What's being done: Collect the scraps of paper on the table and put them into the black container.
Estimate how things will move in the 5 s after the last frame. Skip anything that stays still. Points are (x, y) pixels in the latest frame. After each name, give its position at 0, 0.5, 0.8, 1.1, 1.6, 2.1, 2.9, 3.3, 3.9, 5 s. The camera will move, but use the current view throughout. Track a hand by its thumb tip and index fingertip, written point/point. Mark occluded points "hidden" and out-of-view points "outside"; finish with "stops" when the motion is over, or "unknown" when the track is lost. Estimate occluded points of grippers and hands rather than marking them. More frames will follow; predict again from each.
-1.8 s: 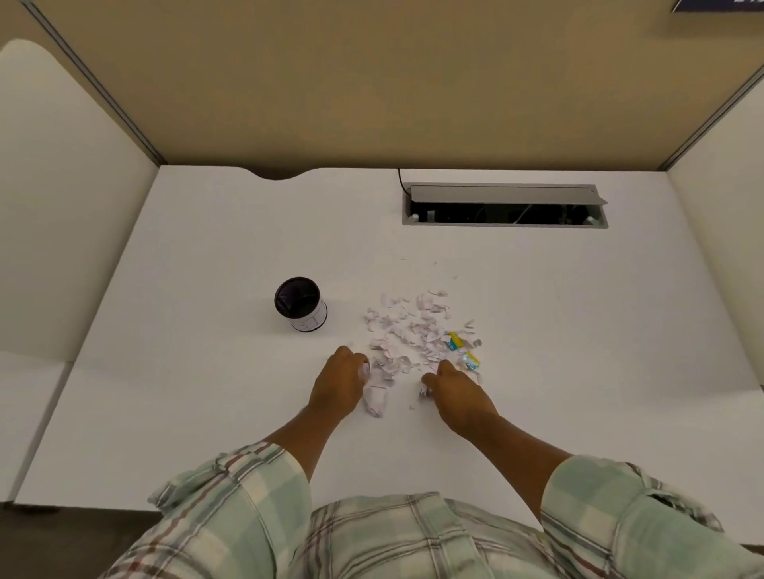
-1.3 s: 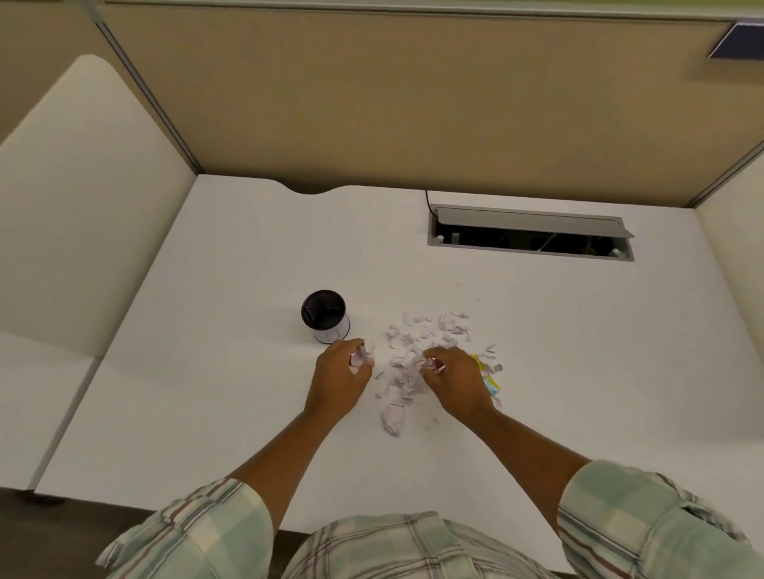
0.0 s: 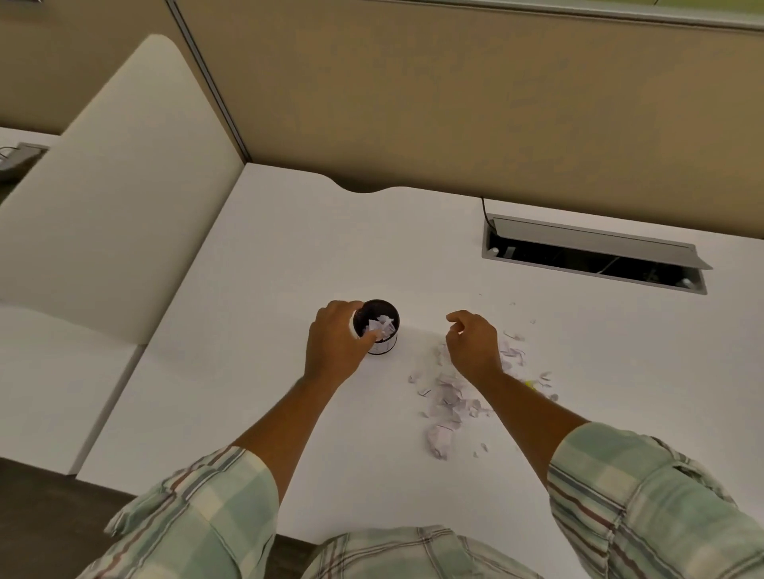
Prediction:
large crumpled paper wad: (438, 439) (438, 439) (438, 437) (444, 437) (422, 417) (379, 328) hidden hidden hidden hidden
small bunch of white paper scraps: (449, 400) (449, 400) (453, 400) (450, 404) (469, 392) (451, 353) (373, 321) stops
pile of torn paper scraps: (507, 358) (507, 358) (507, 358) (507, 358) (507, 358) (507, 358) (507, 358) (507, 358) (507, 358) (503, 380)
left hand: (377, 332)/(360, 308) (415, 423)/(400, 397) (449, 459)/(434, 410) (454, 456)/(444, 421) (441, 429)/(425, 408) (395, 337)/(377, 326) (347, 324)/(346, 310) (350, 325)/(347, 312) (365, 330)/(360, 310) (506, 407)/(488, 352)
right hand: (461, 330)/(449, 320) (450, 385)/(458, 367) (455, 435)/(454, 379) (459, 428)/(458, 392) (480, 406)/(481, 395) (457, 361)/(463, 353) (387, 321)/(384, 316) (390, 328)/(389, 320) (417, 323)/(416, 312) (495, 412)/(513, 361)

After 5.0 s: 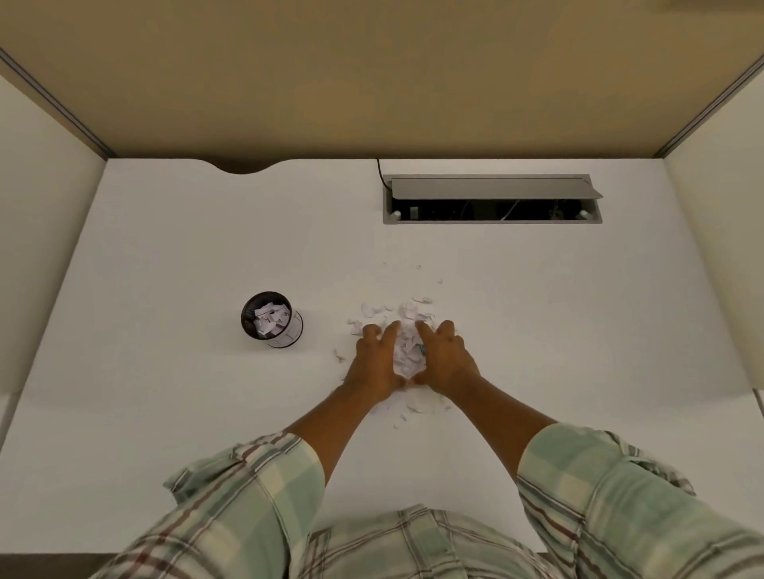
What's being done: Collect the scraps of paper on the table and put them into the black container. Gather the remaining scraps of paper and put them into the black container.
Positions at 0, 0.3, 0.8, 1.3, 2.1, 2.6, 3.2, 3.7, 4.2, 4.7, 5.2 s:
pile of torn paper scraps: (408, 350) (411, 352) (404, 340) (320, 313) (261, 308) (262, 313) (263, 312) (272, 317) (282, 313) (274, 313) (274, 313)
heap of small paper shreds: hidden hidden hidden hidden hidden hidden hidden hidden (394, 362) (394, 362) (385, 347)
left hand: (415, 376)/(394, 323) (409, 358)/(403, 341) (395, 350)/(390, 340) (308, 328)/(305, 324) (260, 333)/(251, 310) (249, 328)/(247, 309) (243, 319)/(256, 324) (264, 329)/(259, 331) (264, 325)/(265, 331) (235, 341)/(223, 330) (331, 377)/(300, 352)
right hand: (408, 382)/(421, 327) (413, 355)/(413, 343) (420, 342)/(414, 340) (330, 312)/(322, 308) (261, 315)/(270, 307) (268, 325)/(272, 311) (272, 318)/(275, 316) (283, 309)/(280, 319) (397, 307)/(388, 307) (453, 341)/(468, 315) (397, 388)/(409, 342)

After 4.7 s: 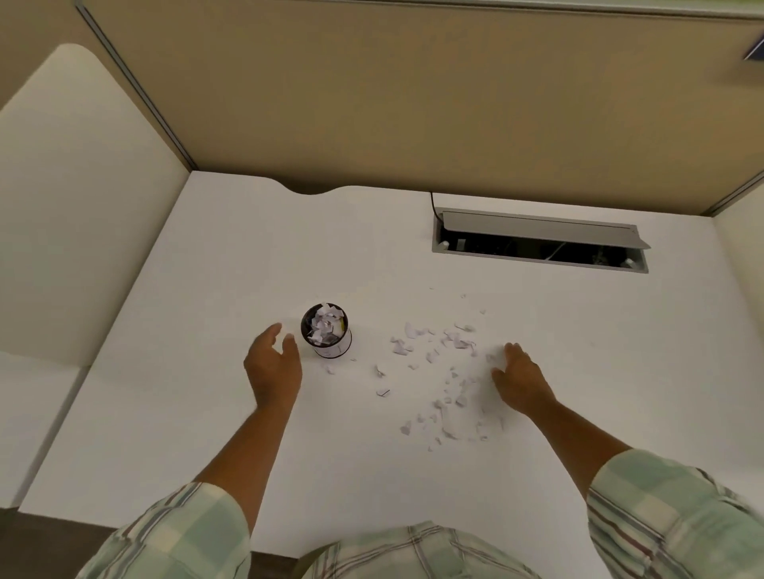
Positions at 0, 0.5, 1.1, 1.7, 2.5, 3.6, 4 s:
heap of small paper shreds: (442, 376) (428, 367) (442, 383) (442, 392) (439, 404) stops
left hand: (292, 343)/(281, 332) (373, 390)/(344, 362) (410, 343)/(398, 320) (446, 315)/(439, 285) (432, 407)/(421, 371) (395, 414)/(391, 421) (421, 427)/(424, 426)
right hand: (494, 370)/(510, 347) (436, 409)/(450, 366) (463, 336)/(480, 310) (444, 326)/(463, 296) (454, 405)/(458, 373) (495, 424)/(488, 424) (454, 434)/(454, 416)

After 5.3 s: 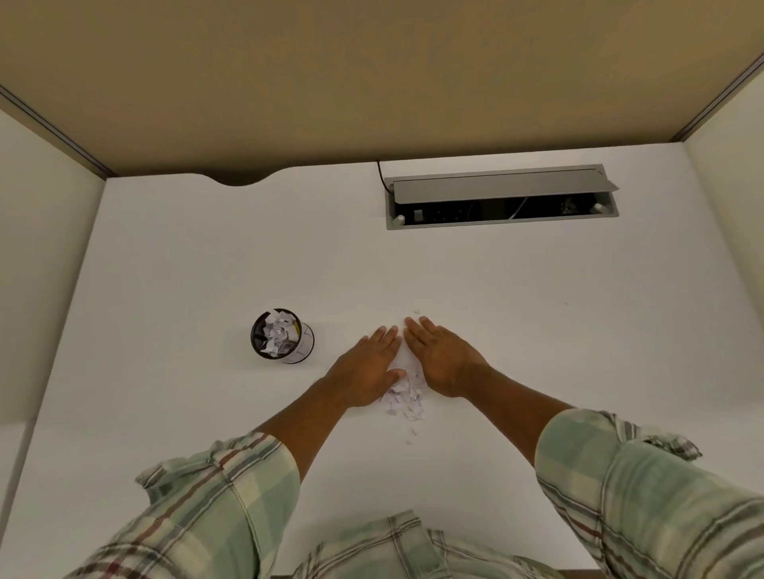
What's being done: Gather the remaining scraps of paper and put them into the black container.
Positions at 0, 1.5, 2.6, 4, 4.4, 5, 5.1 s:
heap of small paper shreds: (405, 393) (400, 398) (284, 330) (258, 336) (266, 335) (271, 331) (271, 331)
left hand: (402, 368)/(397, 331) (391, 397)/(385, 389) (274, 329)/(279, 329) (239, 342)/(249, 335) (241, 349)/(247, 343) (320, 349)/(321, 337) (338, 349)/(337, 335)
right hand: (422, 358)/(407, 324) (416, 395)/(414, 389) (294, 335)/(288, 337) (265, 340)/(262, 349) (271, 329)/(269, 323) (393, 310)/(381, 310) (417, 308)/(406, 308)

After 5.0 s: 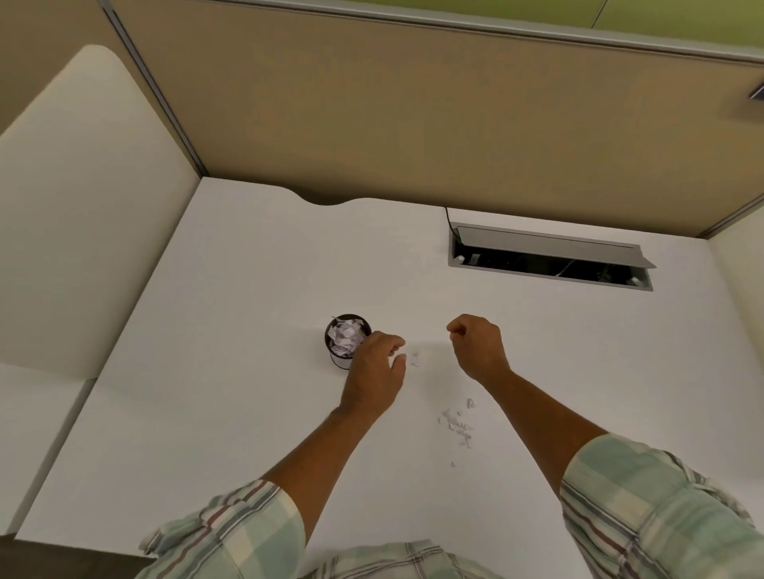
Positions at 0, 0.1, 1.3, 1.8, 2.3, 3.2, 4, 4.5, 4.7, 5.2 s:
pinch of tiny paper bits: (457, 425) (457, 425) (457, 424) (458, 434) (454, 433) (400, 363) (348, 328) (350, 335) stops
left hand: (400, 355)/(401, 344) (412, 358)/(413, 346) (466, 455)/(446, 407) (458, 452)/(449, 410) (456, 435)/(452, 436) (398, 365)/(395, 367) (337, 335)/(338, 332) (346, 349)/(346, 352) (362, 379)/(365, 383) (363, 425)/(355, 390)
right hand: (463, 334)/(450, 332) (483, 336)/(471, 334) (469, 438)/(471, 412) (472, 447)/(469, 429) (472, 434)/(465, 441) (411, 366)/(409, 364) (374, 327)/(364, 329) (404, 354)/(405, 358) (422, 388)/(422, 392) (430, 409)/(430, 406)

